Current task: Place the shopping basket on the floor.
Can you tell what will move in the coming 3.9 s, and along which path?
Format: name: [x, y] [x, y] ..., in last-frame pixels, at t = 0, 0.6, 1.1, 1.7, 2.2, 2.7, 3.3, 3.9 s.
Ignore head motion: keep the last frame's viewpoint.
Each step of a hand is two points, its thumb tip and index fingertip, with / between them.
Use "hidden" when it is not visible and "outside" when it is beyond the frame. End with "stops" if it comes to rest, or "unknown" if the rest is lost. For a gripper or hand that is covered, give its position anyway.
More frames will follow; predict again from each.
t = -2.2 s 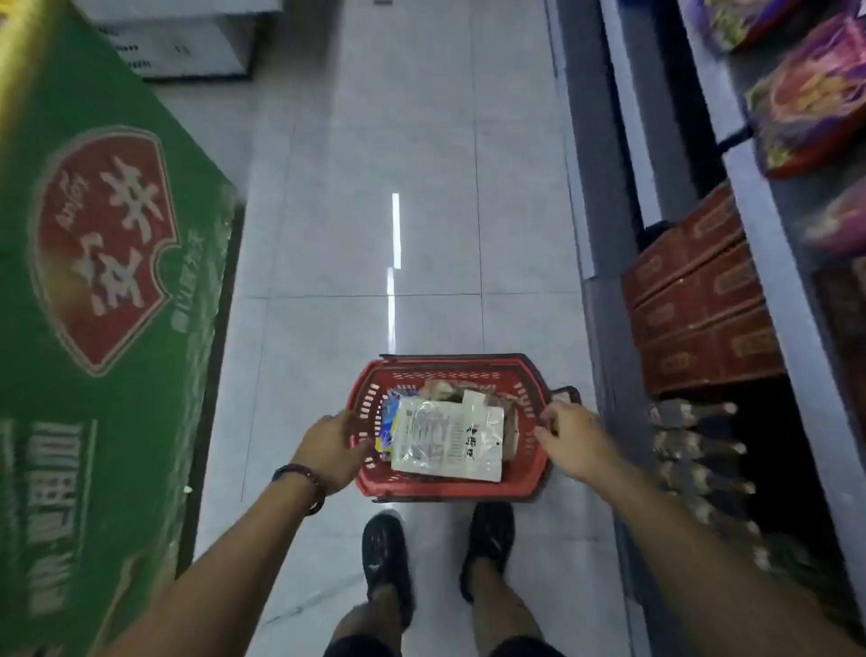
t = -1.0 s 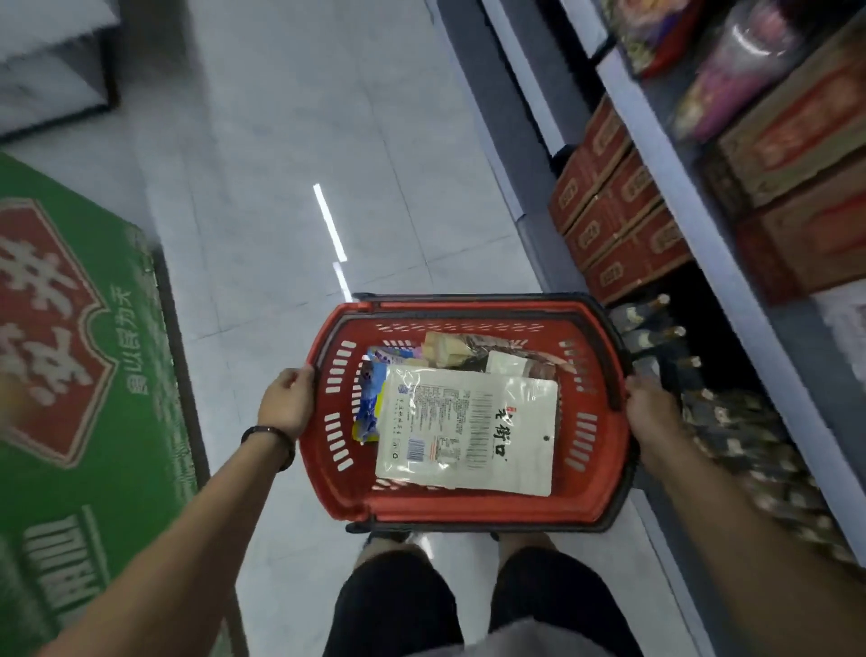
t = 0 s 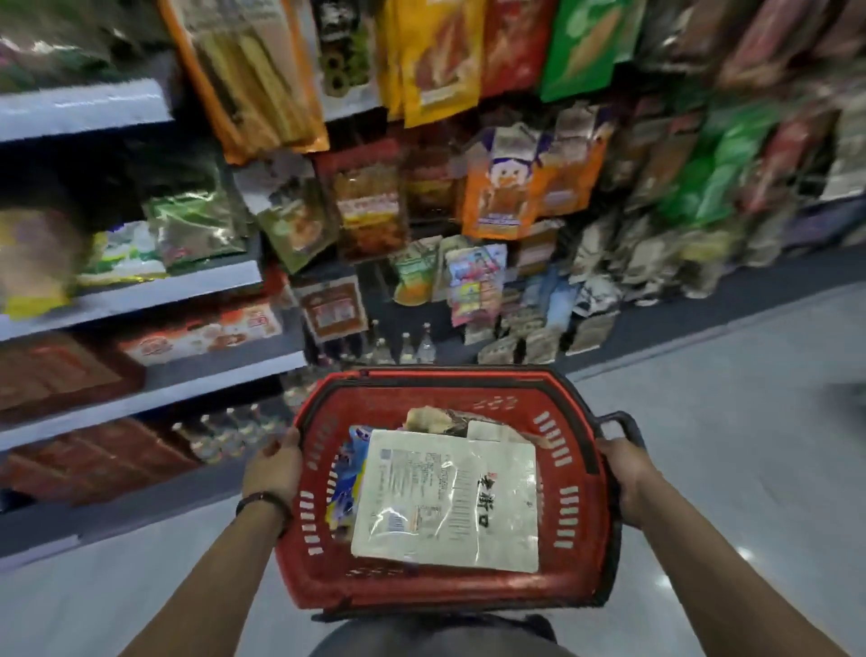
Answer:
red shopping basket: [449, 488] [821, 427] outside outside outside outside outside outside
left hand: [290, 423]/[298, 442] [684, 311]/[677, 328] [850, 262]/[846, 284] outside outside outside outside outside
right hand: [593, 454]/[578, 459] outside outside outside outside outside outside outside

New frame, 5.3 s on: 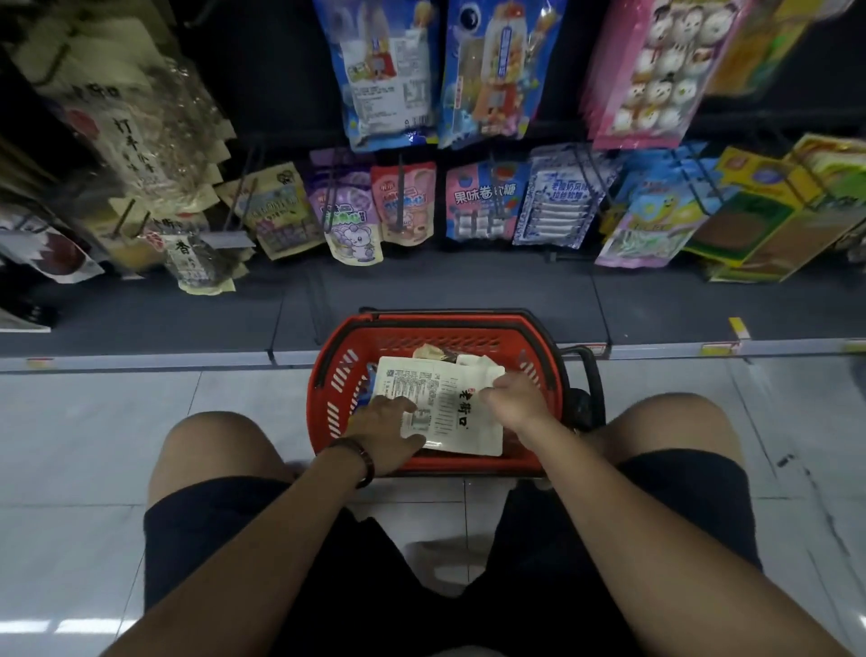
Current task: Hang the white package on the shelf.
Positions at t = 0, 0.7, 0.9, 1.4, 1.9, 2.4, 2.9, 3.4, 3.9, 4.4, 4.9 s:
white sunflower seed package: [438, 404] [439, 410] [435, 395] [447, 344] [414, 207] [339, 98] [291, 87] [179, 16] outside outside outside
left hand: [421, 439]/[413, 409] [435, 434]/[418, 389] [439, 448]/[410, 382] [410, 352]/[399, 297] [366, 162]/[344, 142] outside outside outside outside outside outside
right hand: [485, 398]/[485, 398] [471, 409]/[472, 407] [461, 392]/[458, 385] [464, 299]/[447, 300] [461, 120]/[444, 103] [332, 23]/[329, 62] outside outside outside outside outside

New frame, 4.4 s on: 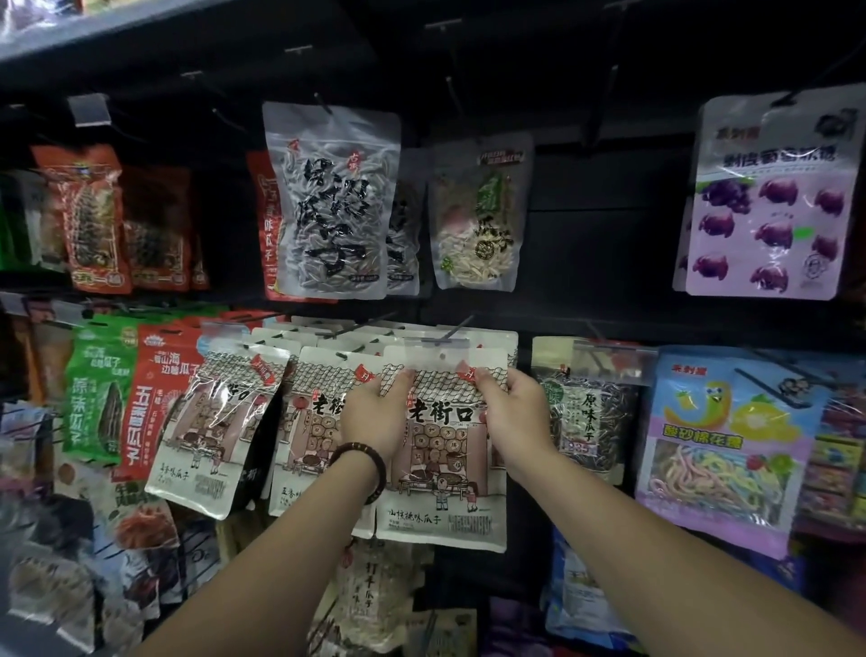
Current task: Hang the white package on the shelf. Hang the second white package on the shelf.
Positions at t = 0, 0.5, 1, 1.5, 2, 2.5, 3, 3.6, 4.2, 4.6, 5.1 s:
white sunflower seed package: [442, 448] [452, 437] [454, 432] [448, 420] stops
left hand: [409, 357]/[375, 369] [431, 411]/[402, 385] [478, 483]/[461, 435] outside outside outside outside outside outside outside outside
right hand: [479, 365]/[481, 391] [487, 356]/[488, 370] [490, 383]/[507, 376] outside outside outside outside outside outside outside outside

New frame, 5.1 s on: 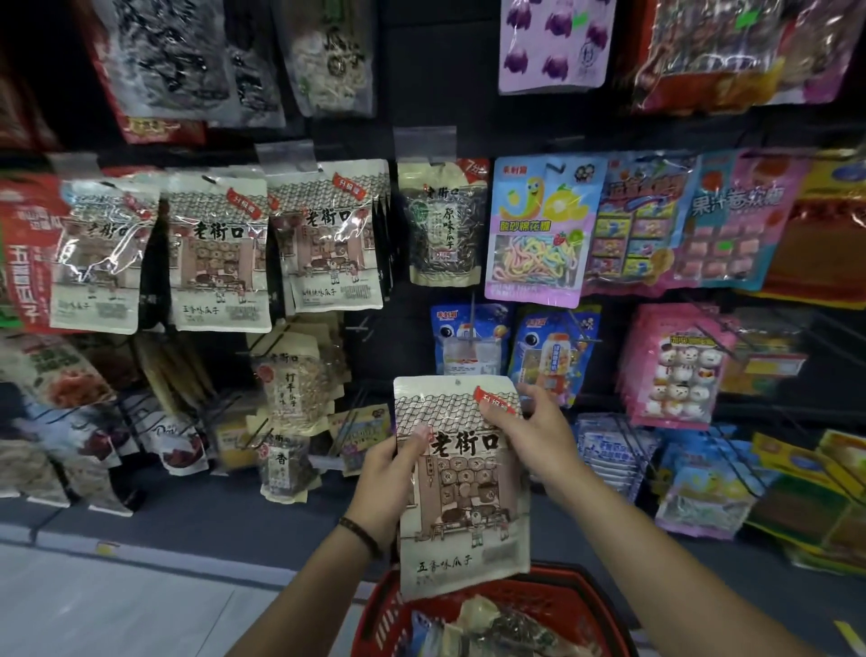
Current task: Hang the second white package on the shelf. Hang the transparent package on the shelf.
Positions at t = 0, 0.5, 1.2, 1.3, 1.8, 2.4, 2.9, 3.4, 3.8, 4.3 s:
white sunflower seed package: [461, 485] [426, 423] [328, 287] [320, 276] [312, 254] [320, 254] [314, 250] stops
transparent sunflower seed package: [480, 648] [480, 648] [480, 648] [480, 648] [480, 648] [480, 648] [480, 648] [480, 648] outside outside
left hand: [427, 426]/[433, 456] [388, 373]/[394, 385] [279, 210]/[254, 218] [271, 199]/[247, 212] [264, 180]/[241, 199] [310, 232]/[297, 209] [395, 387]/[399, 376] [469, 655]/[462, 642] outside outside
right hand: [475, 403]/[505, 391] [455, 358]/[469, 390] [331, 205]/[353, 230] [325, 194]/[344, 218] [324, 176]/[338, 200] [332, 180]/[350, 208] [416, 341]/[421, 352] [527, 654]/outside outside outside

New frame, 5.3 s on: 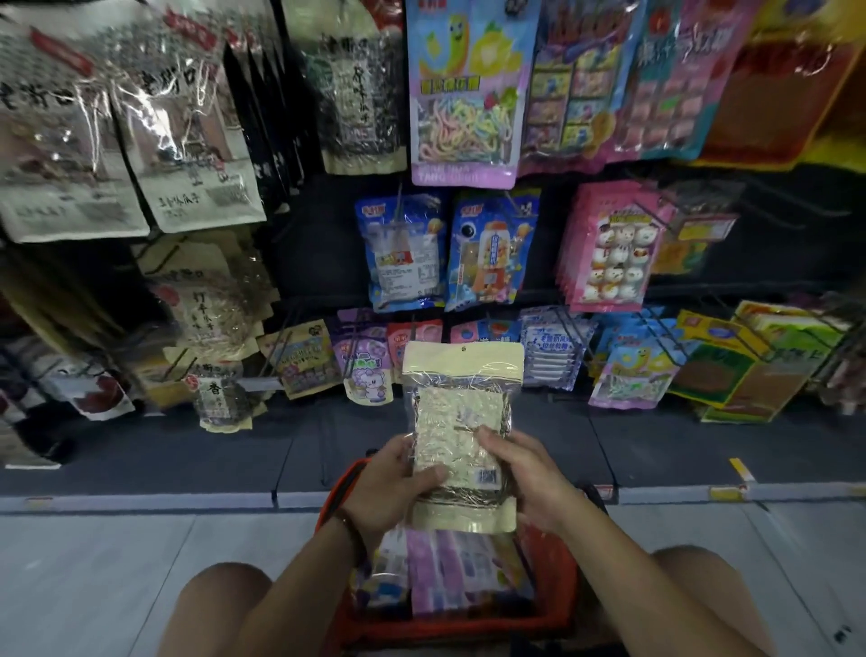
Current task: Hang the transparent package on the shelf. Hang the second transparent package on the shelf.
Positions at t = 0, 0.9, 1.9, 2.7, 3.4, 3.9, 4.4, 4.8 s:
transparent sunflower seed package: [461, 436] [429, 381] [352, 152] [351, 148] [354, 116] [353, 145] stops
left hand: [446, 478]/[435, 452] [393, 354]/[403, 342] [268, 3]/[265, 45] outside/[242, 31] [369, 134]/[327, 74] [387, 195]/[379, 159] [438, 489]/[436, 483] [447, 500]/[439, 520]
right hand: [468, 438]/[469, 445] [469, 299]/[459, 306] [359, 6]/[363, 45] outside/[378, 34] [370, 8]/[377, 51] [399, 134]/[409, 137] [469, 466]/[477, 469] [488, 545]/[494, 544]

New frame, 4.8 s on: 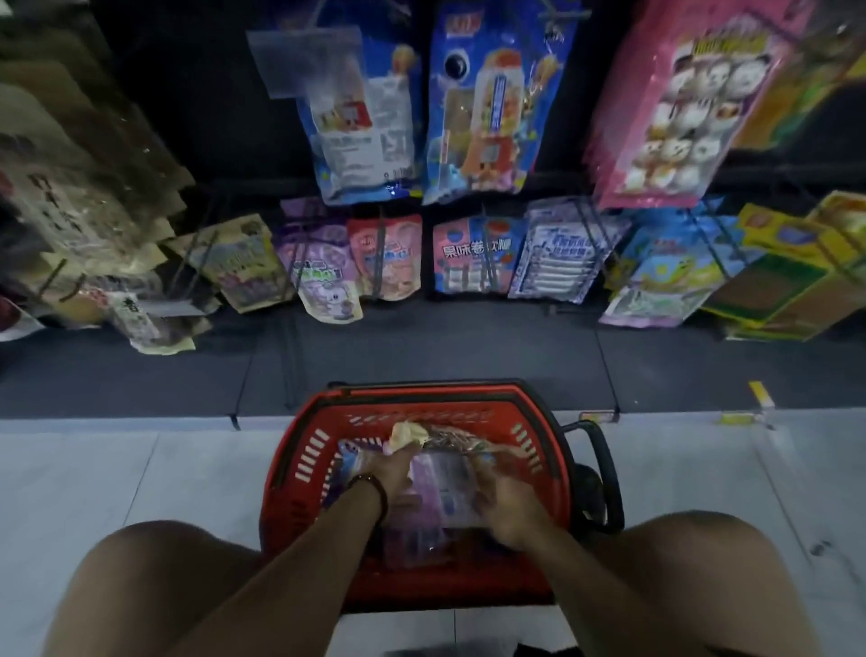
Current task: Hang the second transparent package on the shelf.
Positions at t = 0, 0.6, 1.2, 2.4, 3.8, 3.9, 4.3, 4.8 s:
transparent sunflower seed package: [453, 440] [449, 446] [464, 480] [364, 385] outside outside outside outside
left hand: [422, 444]/[413, 465] [429, 432]/[426, 446] [468, 542]/[453, 515] [374, 385]/[363, 361] unknown
right hand: [468, 499]/[476, 491] [461, 490]/[467, 486] [452, 474]/[465, 470] [391, 375]/[374, 359] unknown

